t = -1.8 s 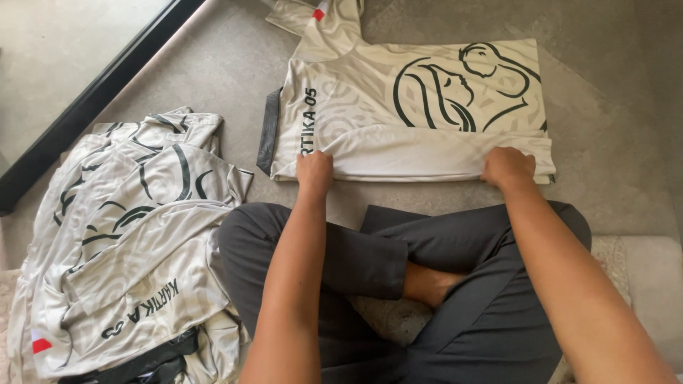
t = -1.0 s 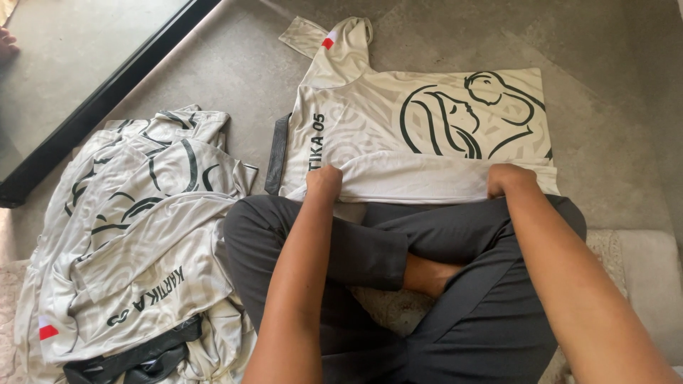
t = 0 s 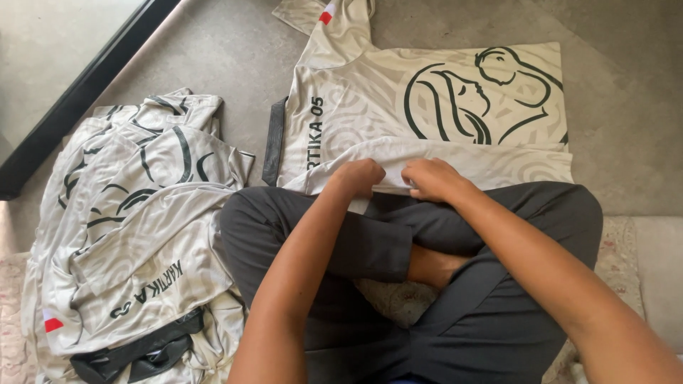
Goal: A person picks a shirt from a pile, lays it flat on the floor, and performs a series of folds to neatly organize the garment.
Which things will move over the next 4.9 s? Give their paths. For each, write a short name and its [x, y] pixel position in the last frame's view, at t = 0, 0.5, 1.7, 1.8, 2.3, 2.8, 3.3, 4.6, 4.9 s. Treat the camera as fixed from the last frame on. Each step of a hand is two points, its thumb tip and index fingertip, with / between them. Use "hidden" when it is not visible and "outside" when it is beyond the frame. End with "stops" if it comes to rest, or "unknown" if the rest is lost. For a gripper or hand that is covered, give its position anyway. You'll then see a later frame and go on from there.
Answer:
white patterned long-sleeve jersey with dark collar: [420, 130] [419, 130] [426, 129] [427, 127] [427, 124] [430, 123] [435, 137] [430, 144] [427, 146]
left hand: [366, 195]/[374, 182] [368, 193]/[374, 181] [392, 163]/[395, 148] [394, 147]/[392, 136] [338, 43]/[359, 23] [333, 34]/[340, 27] [336, 111]/[336, 95] [385, 154]/[394, 149] [336, 123]/[341, 100]
right hand: [413, 193]/[412, 182] [411, 190]/[410, 187] [416, 166]/[420, 151] [418, 160]/[420, 148] [505, 56]/[490, 40] [526, 53]/[527, 49] [537, 114]/[548, 119] [528, 135]/[540, 142] [528, 135]/[539, 141]

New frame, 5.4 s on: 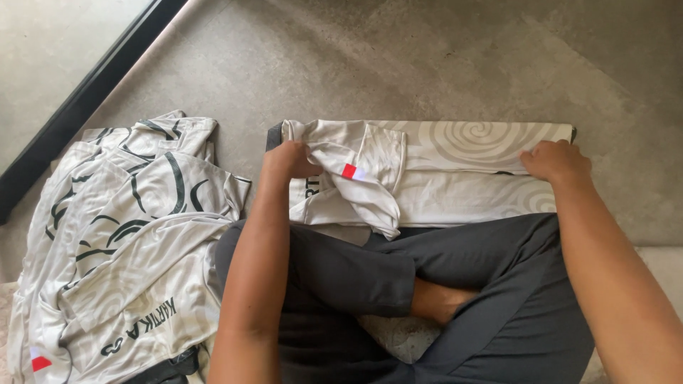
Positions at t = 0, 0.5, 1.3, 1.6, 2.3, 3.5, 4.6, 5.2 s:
white patterned long-sleeve jersey with dark collar: [420, 173] [412, 175] [409, 165] [411, 167] [411, 167] [398, 170] [400, 155] [400, 155]
left hand: [315, 172]/[305, 160] [289, 131]/[294, 120] [326, 121]/[321, 107] [355, 144]/[346, 117] [328, 134]/[325, 107] [261, 125]/[268, 122] [350, 142]/[338, 109] [348, 144]/[335, 109]
right hand: [523, 156]/[536, 163] [554, 139]/[542, 125] [504, 122]/[505, 106] [450, 147]/[444, 124] [507, 120]/[539, 103] [463, 140]/[480, 112] [433, 148]/[429, 122] [526, 139]/[535, 107]

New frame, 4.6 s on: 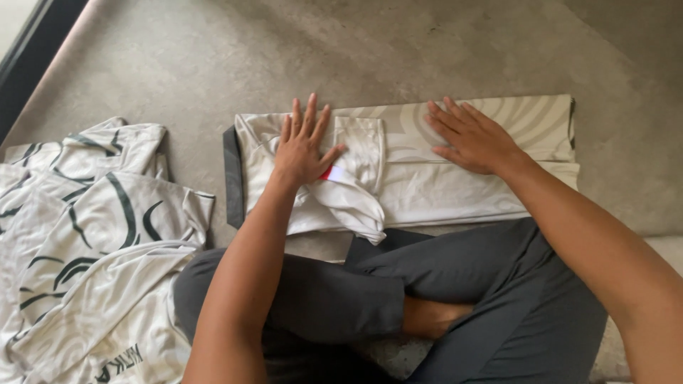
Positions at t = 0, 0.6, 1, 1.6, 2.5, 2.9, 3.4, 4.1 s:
left hand: [342, 149]/[326, 109] [340, 151]/[322, 109] [295, 125]/[266, 102] [288, 126]/[254, 105] [293, 121]/[260, 102] [294, 121]/[262, 101] [297, 118]/[263, 98] [287, 117]/[257, 95]
right hand: [436, 151]/[430, 119] [540, 135]/[551, 96] [420, 134]/[416, 96] [349, 153]/[345, 120] [418, 140]/[427, 107] [427, 139]/[435, 105] [506, 112]/[523, 94] [429, 138]/[431, 109]

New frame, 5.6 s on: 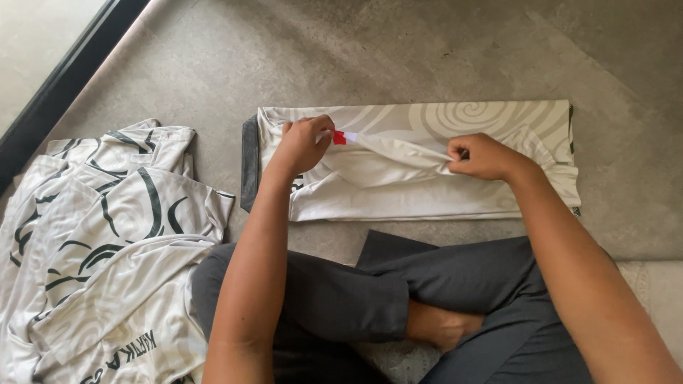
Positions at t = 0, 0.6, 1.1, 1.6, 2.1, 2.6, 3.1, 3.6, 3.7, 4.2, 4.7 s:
white patterned long-sleeve jersey with dark collar: [411, 161] [411, 160] [401, 163] stops
left hand: [329, 136]/[331, 134] [326, 123]/[327, 120] [284, 141]/[287, 126] [250, 131]/[256, 124] [261, 123]/[262, 115] [258, 118]/[256, 114] [249, 117]/[254, 108] [247, 115]/[249, 109] [250, 111]/[249, 109] [255, 116]/[252, 111] [261, 117]/[253, 112]
right hand: [449, 171]/[462, 166] [479, 172]/[488, 139] [511, 146]/[529, 144] [527, 139]/[547, 142] [527, 123]/[545, 124] [547, 118]/[556, 103] [561, 114]/[547, 105] [555, 111]/[547, 101] [552, 110]/[546, 104] [554, 111]/[548, 105] [557, 86]/[557, 83]

